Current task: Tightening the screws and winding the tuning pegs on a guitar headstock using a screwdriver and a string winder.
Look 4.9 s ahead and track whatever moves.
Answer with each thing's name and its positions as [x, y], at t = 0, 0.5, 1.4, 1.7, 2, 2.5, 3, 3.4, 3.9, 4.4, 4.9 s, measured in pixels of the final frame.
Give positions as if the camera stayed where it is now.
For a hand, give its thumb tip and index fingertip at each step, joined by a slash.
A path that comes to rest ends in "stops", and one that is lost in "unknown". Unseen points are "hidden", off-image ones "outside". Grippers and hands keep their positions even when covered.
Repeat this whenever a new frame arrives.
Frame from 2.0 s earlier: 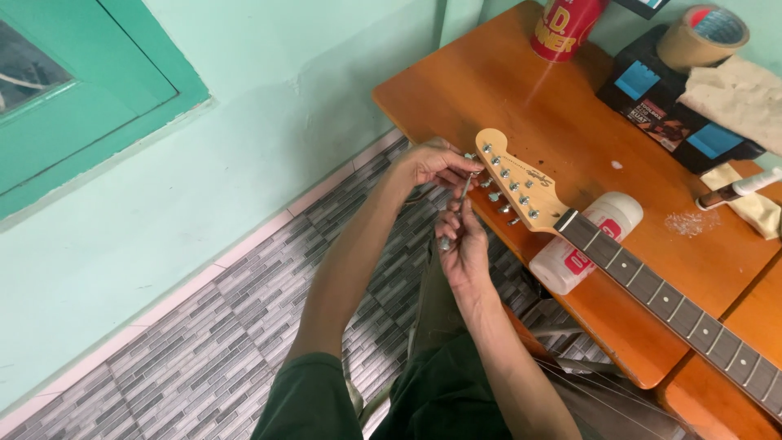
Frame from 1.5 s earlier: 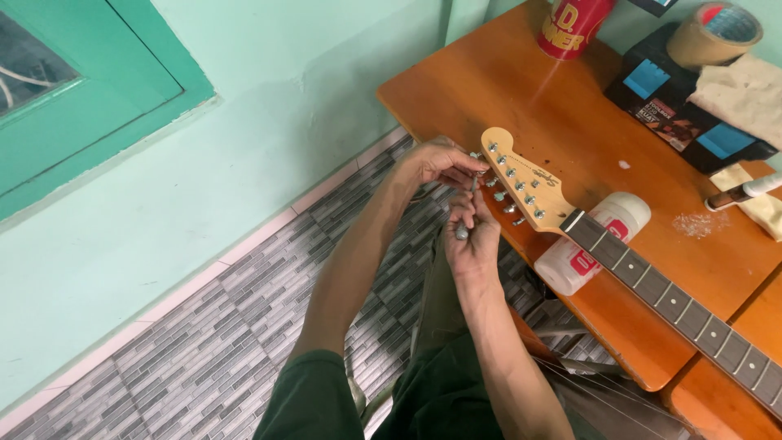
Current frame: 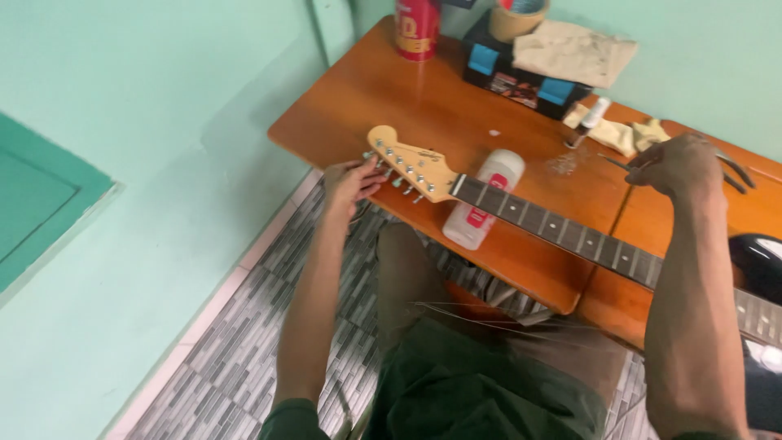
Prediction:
screwdriver with clear handle: [635, 170] [621, 157] [650, 168] stops
chrome tuning peg: [367, 154] [359, 159] [368, 150] [370, 150] [376, 145] [376, 141] [376, 142] [380, 140] [379, 136] [385, 137] [385, 137]
thin steel guitar string: hidden hidden hidden hidden hidden hidden hidden [518, 328] [691, 114] [692, 129] [604, 168]
left hand: [380, 162]/[375, 161] [367, 160]/[369, 165] [367, 148]/[371, 159] [372, 148]/[372, 161] [378, 141]/[373, 162] [376, 138]/[381, 151] [376, 138]/[382, 143] [378, 137]/[385, 146] [372, 133]/[370, 132] [542, 183]/[544, 180] [553, 191]/[548, 189]
right hand: [628, 179]/[637, 169] [617, 165]/[615, 156] [603, 179]/[616, 160] [566, 237]/[570, 209] [560, 239]/[565, 202] [554, 188]/[553, 188] [613, 282]/[604, 281] [523, 349]/[520, 354] [709, 126]/[689, 111] [723, 149]/[696, 131] [717, 128]/[658, 149]

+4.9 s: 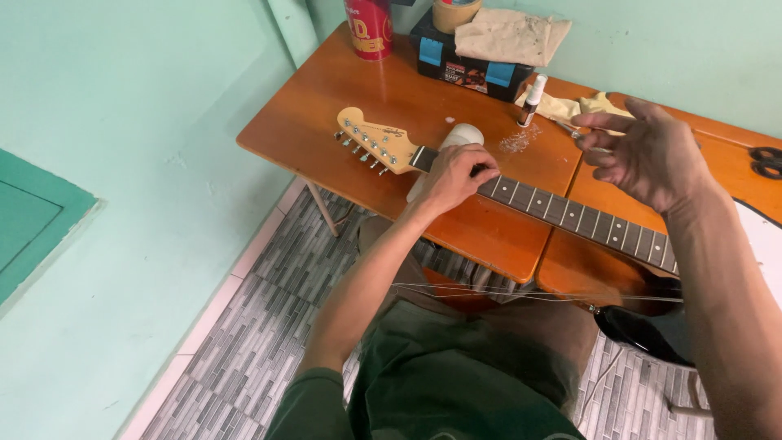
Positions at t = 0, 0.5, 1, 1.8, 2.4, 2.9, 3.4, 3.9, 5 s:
thin steel guitar string: [538, 147] [515, 169] [505, 163] [514, 146] [490, 177] [527, 187] [528, 185] [521, 187] [530, 183]
left hand: [499, 173]/[495, 172] [497, 176]/[497, 177] [497, 184]/[492, 187] [492, 179]/[491, 178] [477, 179]/[490, 172] [468, 209]/[410, 150] [451, 193]/[433, 178] [336, 131]/[344, 148] [339, 131]/[338, 140]
right hand: [625, 99]/[579, 124] [510, 165]/[512, 175] [502, 174]/[496, 173] [529, 152]/[524, 154] [501, 278]/[451, 254] [521, 226]/[521, 177] [530, 217]/[530, 176] [522, 218]/[520, 196] [523, 220]/[526, 183]

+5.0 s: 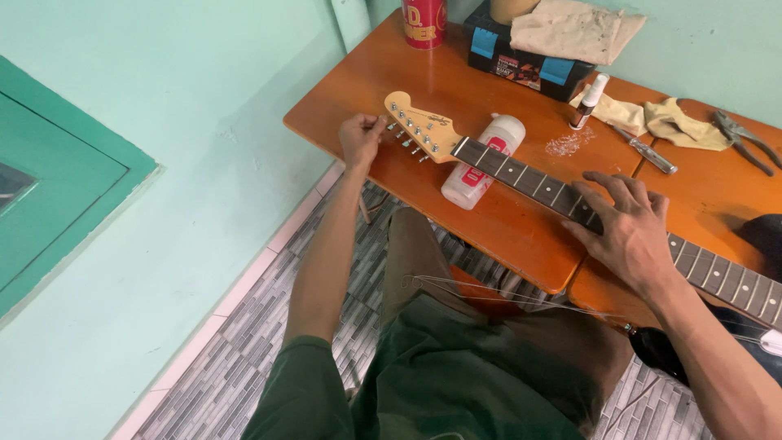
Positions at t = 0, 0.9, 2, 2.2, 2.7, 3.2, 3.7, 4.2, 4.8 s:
right hand: [566, 224]/[575, 186] [573, 229]/[586, 188] [578, 228]/[573, 202] [580, 227]/[587, 192] [574, 228]/[585, 192] [574, 228]/[584, 186] [574, 226]/[577, 198] stops

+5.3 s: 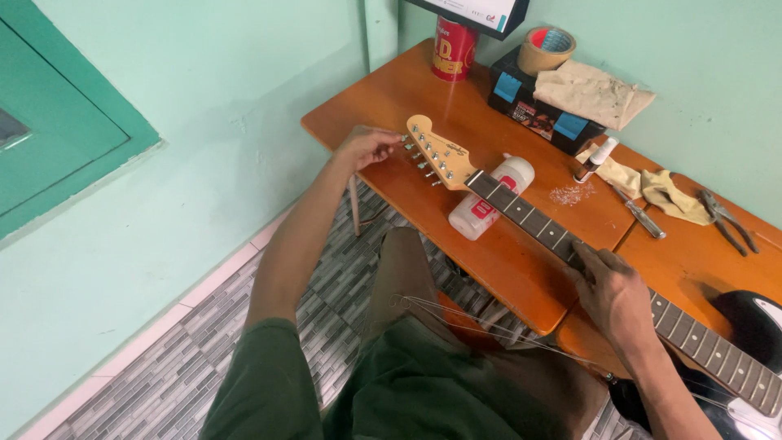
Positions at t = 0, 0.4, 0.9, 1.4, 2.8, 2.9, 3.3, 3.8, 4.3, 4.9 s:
left hand: [403, 143]/[401, 137] [409, 141]/[398, 137] [391, 141]/[400, 142] [392, 143]/[386, 151] [404, 142]/[398, 140] [404, 143]/[399, 142] [398, 145]/[395, 147] [406, 141]/[403, 137] [398, 142]/[400, 139] [403, 138]/[400, 146]

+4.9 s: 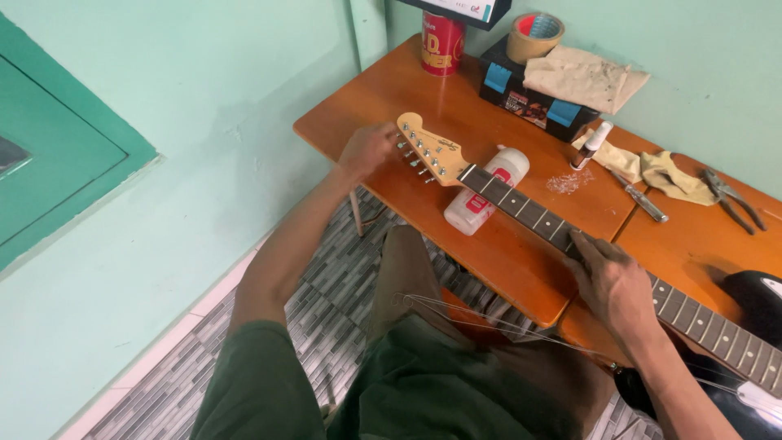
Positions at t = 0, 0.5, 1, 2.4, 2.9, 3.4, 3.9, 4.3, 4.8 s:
left hand: [395, 134]/[393, 143] [398, 140]/[395, 136] [394, 137]/[391, 140] [381, 138]/[392, 139] [399, 140]/[391, 138] [379, 138]/[392, 134] [389, 137]/[385, 144] [385, 147]/[392, 153] [401, 140]/[395, 143]
right hand: [571, 259]/[575, 232] [569, 259]/[575, 232] [571, 258]/[575, 231] [568, 261]/[588, 221] [567, 261]/[583, 237] [569, 265]/[579, 249] [571, 263]/[579, 257] stops

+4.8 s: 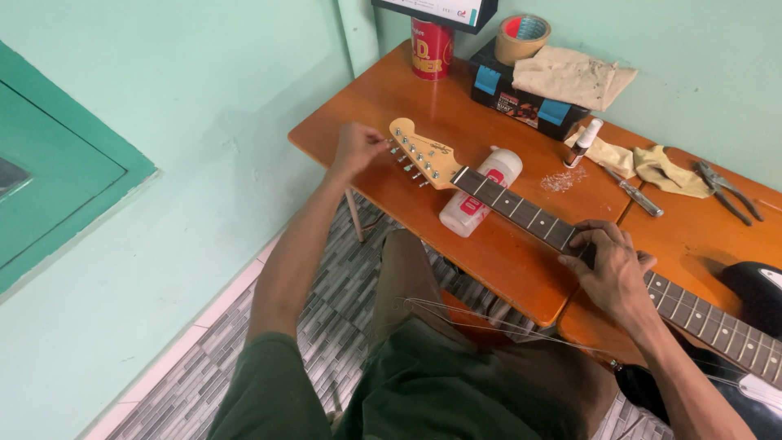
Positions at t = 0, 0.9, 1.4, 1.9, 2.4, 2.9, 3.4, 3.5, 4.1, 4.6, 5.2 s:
thin steel guitar string: [572, 236] [571, 237] [574, 239] [575, 236] [574, 238] [574, 239] [597, 223] [589, 221] [584, 225] stops
left hand: [394, 144]/[388, 147] [389, 144]/[394, 145] [390, 144]/[384, 145] [389, 147]/[387, 146] [392, 144]/[401, 141] [393, 141]/[388, 146] [375, 144]/[369, 154] [391, 134]/[374, 150] [378, 147]/[388, 143] [387, 147]/[391, 148] [392, 146]/[386, 143]
right hand: [566, 261]/[576, 252] [567, 260]/[577, 252] [568, 261]/[576, 256] [569, 260]/[577, 253] [569, 263]/[577, 256] [579, 242]/[581, 249] [619, 234]/[606, 218] [615, 232]/[593, 218] [609, 235]/[589, 226] [608, 241]/[586, 229] [601, 232]/[586, 229]

